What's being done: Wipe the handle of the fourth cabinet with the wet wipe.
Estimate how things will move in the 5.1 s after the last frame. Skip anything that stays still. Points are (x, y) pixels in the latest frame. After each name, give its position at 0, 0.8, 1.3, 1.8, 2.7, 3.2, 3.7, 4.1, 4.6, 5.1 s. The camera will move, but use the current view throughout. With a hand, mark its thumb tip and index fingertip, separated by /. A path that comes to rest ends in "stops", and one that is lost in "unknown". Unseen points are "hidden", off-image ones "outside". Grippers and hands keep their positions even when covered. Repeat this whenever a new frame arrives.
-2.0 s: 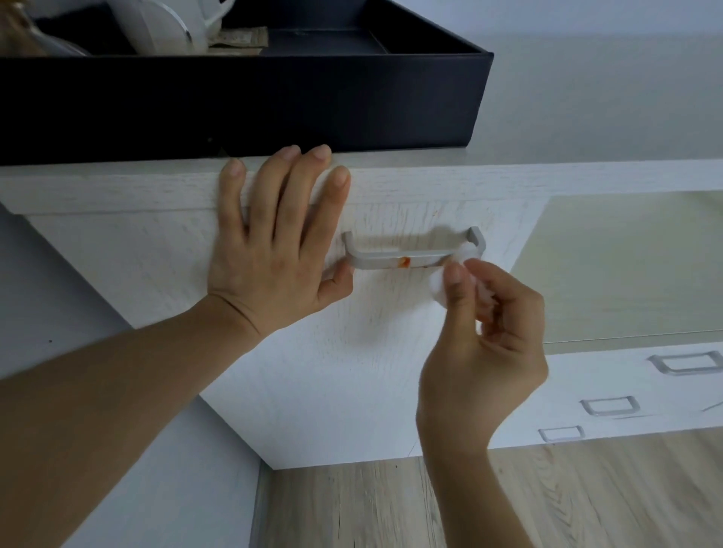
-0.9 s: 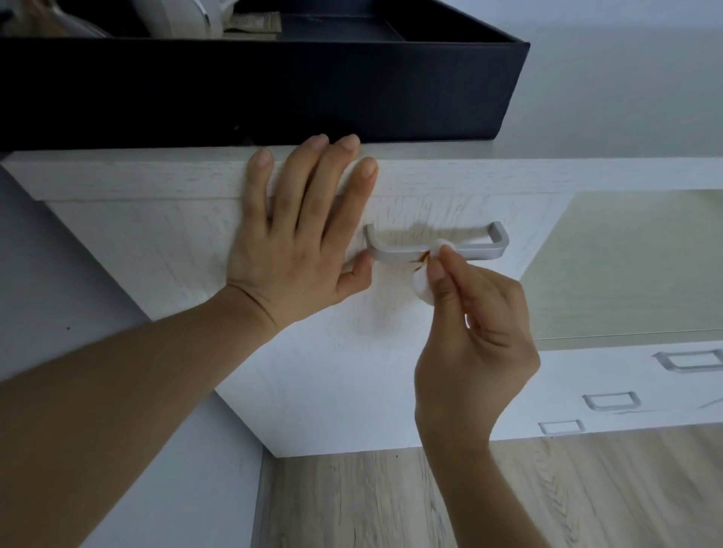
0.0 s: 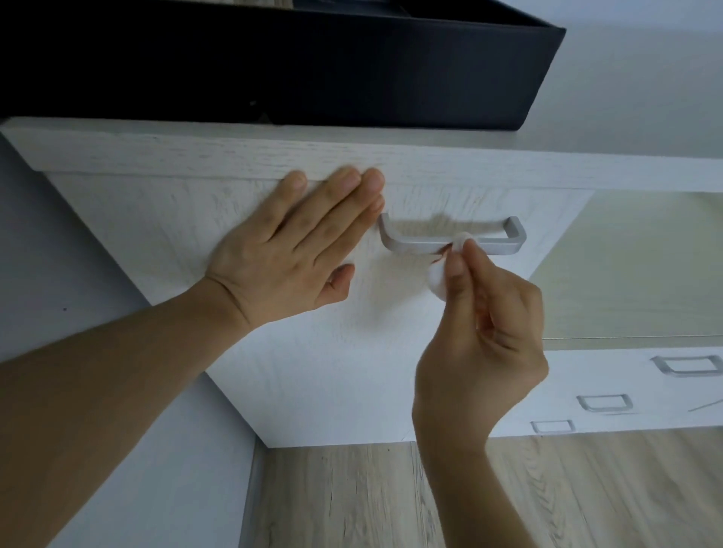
white wet wipe: (445, 269) (418, 259) (418, 260) (415, 260) (412, 262) (418, 266) (517, 263) (515, 247) (557, 170) outside
left hand: (347, 246)/(371, 175) (324, 231)/(330, 163) (328, 241)/(335, 172) (328, 243)/(335, 173) (328, 243)/(335, 173) (330, 243)/(337, 174) (328, 241)/(333, 172) (328, 244)/(333, 174) (327, 272)/(341, 190) outside
right hand: (455, 260)/(470, 238) (409, 254)/(433, 227) (414, 256)/(438, 228) (417, 251)/(443, 229) (425, 238)/(443, 233) (437, 242)/(445, 252) (540, 248)/(533, 246) (528, 237)/(533, 222) (554, 182)/(568, 169) outside

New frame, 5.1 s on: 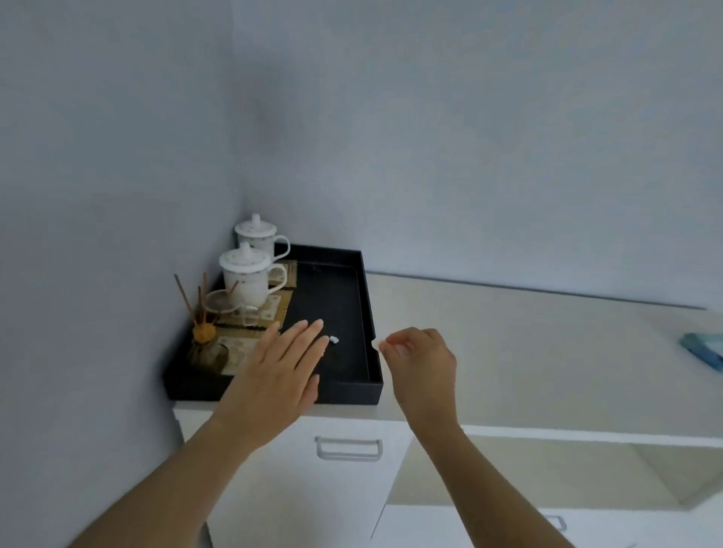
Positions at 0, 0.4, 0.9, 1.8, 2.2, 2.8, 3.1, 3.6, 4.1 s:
white wet wipe: (377, 343) (396, 291) hidden hidden hidden hidden hidden hidden hidden
left hand: (312, 372)/(313, 338) (310, 314)/(284, 287) unknown
right hand: (385, 339)/(383, 341) (401, 279)/(402, 288) unknown

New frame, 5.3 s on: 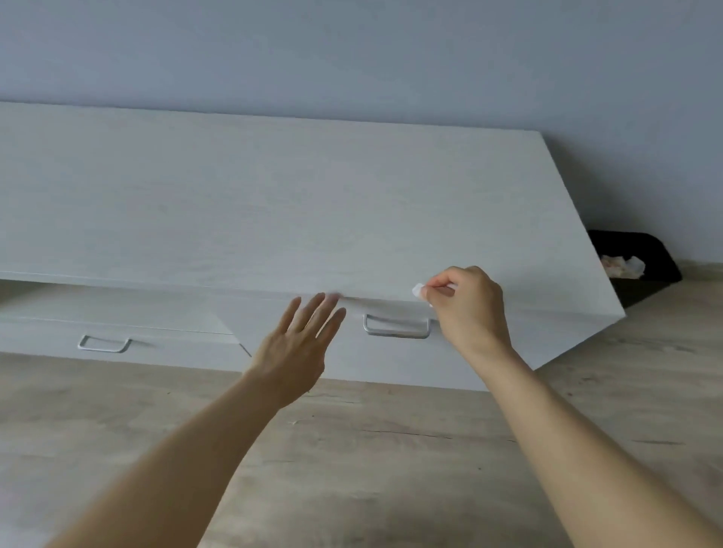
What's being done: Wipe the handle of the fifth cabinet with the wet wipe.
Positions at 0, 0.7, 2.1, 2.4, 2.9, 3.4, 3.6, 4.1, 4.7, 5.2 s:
white wet wipe: (420, 292) (439, 343) (433, 351) (430, 334) (424, 353) (419, 349) (423, 347) (432, 346) (417, 349) (413, 352)
left hand: (304, 361)/(330, 310) (353, 324)/(353, 307) (354, 317)/(349, 303) stops
right hand: (421, 287)/(427, 294) (437, 335)/(432, 343) (427, 340)/(430, 343) (438, 330)/(431, 332) (423, 346)/(424, 343) (420, 340)/(421, 336) (425, 338)/(424, 336) (430, 338)/(430, 335) (422, 344)/(422, 337) (416, 347)/(414, 344)

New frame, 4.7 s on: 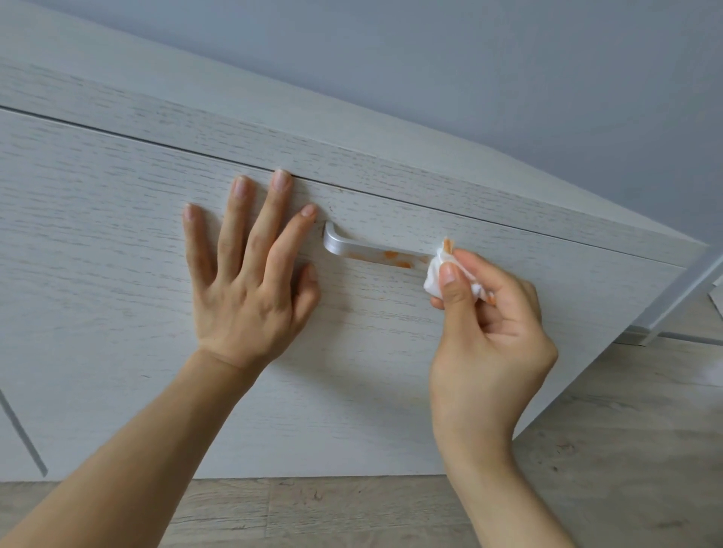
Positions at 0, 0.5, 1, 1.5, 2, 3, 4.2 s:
white wet wipe: (447, 275) (445, 273) (431, 272) (421, 273) (420, 273) (416, 275) (387, 267)
left hand: (298, 251)/(299, 198) (296, 251)/(298, 198) (298, 251)/(300, 199) (299, 250)/(298, 197) (304, 253)/(300, 196) (302, 252)/(298, 195) (287, 268)/(293, 208)
right hand: (457, 262)/(463, 237) (447, 266)/(453, 243) (426, 267)/(443, 246) (413, 265)/(424, 250) (410, 262)/(419, 252) (411, 264)/(418, 247) (381, 257)/(389, 236)

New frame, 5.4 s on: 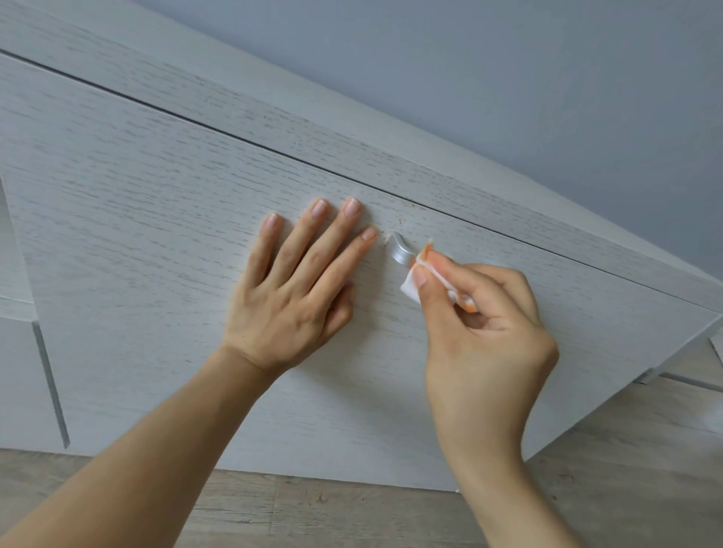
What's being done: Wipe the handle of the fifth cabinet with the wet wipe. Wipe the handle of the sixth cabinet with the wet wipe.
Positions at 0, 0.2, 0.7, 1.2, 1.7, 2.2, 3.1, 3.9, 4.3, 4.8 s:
white wet wipe: (432, 278) (441, 281) (446, 284) (435, 282) (397, 255) (516, 295) (349, 278) outside outside outside
left hand: (346, 272)/(363, 214) (348, 273)/(363, 212) (346, 270)/(360, 212) (344, 274)/(356, 219) (343, 278)/(354, 224) (336, 278)/(349, 223) (216, 325)/(228, 258) outside outside outside
right hand: (426, 267)/(439, 245) (427, 267)/(436, 246) (440, 271)/(451, 252) (435, 267)/(445, 247) (382, 236)/(396, 241) (515, 279)/(526, 277) (355, 259)/(357, 255) outside outside outside

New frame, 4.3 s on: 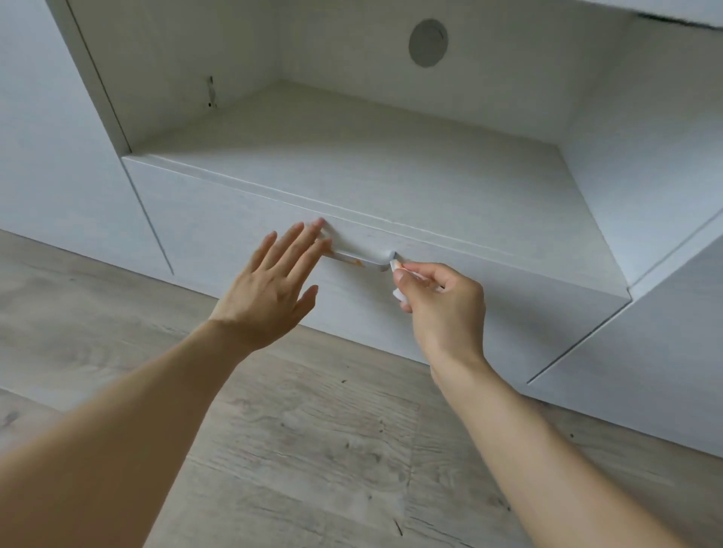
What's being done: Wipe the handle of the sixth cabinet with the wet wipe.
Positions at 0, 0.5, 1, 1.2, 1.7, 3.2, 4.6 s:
white wet wipe: (401, 279) (386, 260) (376, 283) (390, 276) (397, 271) (386, 275) (367, 275)
right hand: (398, 268)/(396, 266) (390, 249)/(386, 244) (370, 264)/(389, 267) (377, 264)/(402, 269) (405, 265)/(415, 256) (393, 272)/(395, 263) (369, 260)/(372, 263)

